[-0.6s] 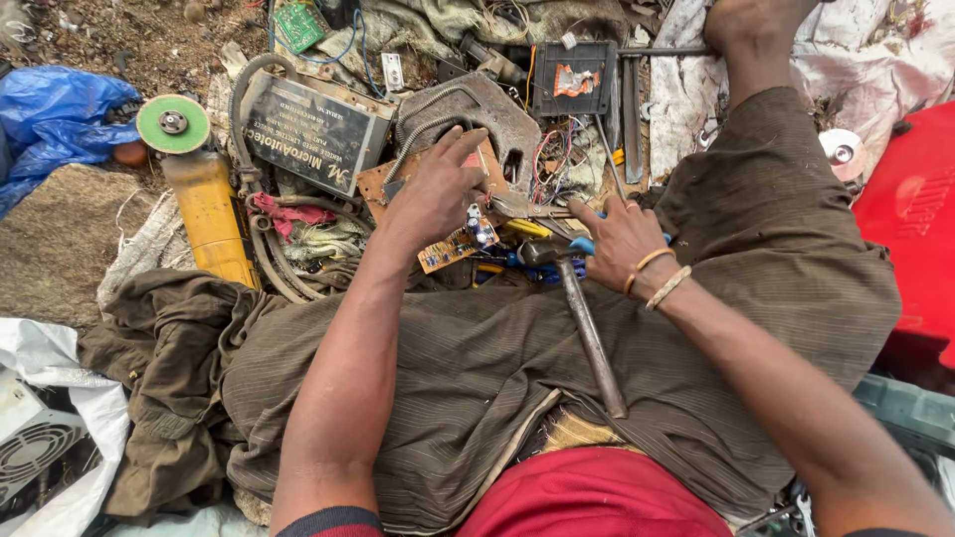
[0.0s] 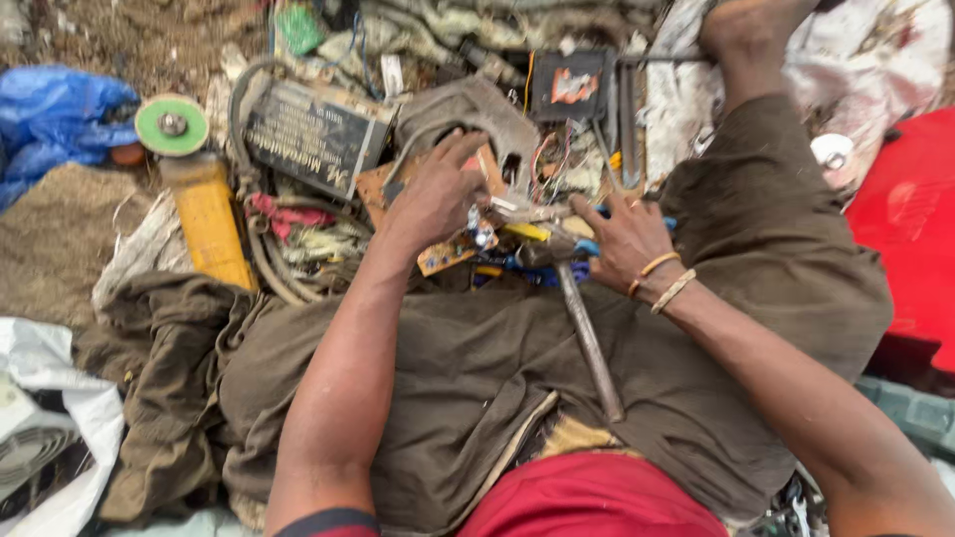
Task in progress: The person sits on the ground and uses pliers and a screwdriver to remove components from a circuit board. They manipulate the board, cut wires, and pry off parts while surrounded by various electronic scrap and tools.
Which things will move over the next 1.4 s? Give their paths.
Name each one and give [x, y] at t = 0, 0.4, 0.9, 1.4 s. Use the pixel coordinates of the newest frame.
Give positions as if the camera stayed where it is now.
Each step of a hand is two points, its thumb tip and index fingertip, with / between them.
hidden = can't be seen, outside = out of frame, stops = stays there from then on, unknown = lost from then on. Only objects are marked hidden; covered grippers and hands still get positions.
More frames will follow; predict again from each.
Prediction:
blue-handled pliers: [564, 219] [555, 216] [554, 202] [569, 199]
left hand: [475, 194]/[479, 190] [472, 192]/[476, 192] [478, 190]/[474, 189] [473, 165]/[464, 148]
right hand: [592, 245]/[572, 198] [588, 244]/[571, 198] [570, 237]/[564, 185] [591, 237]/[582, 176]

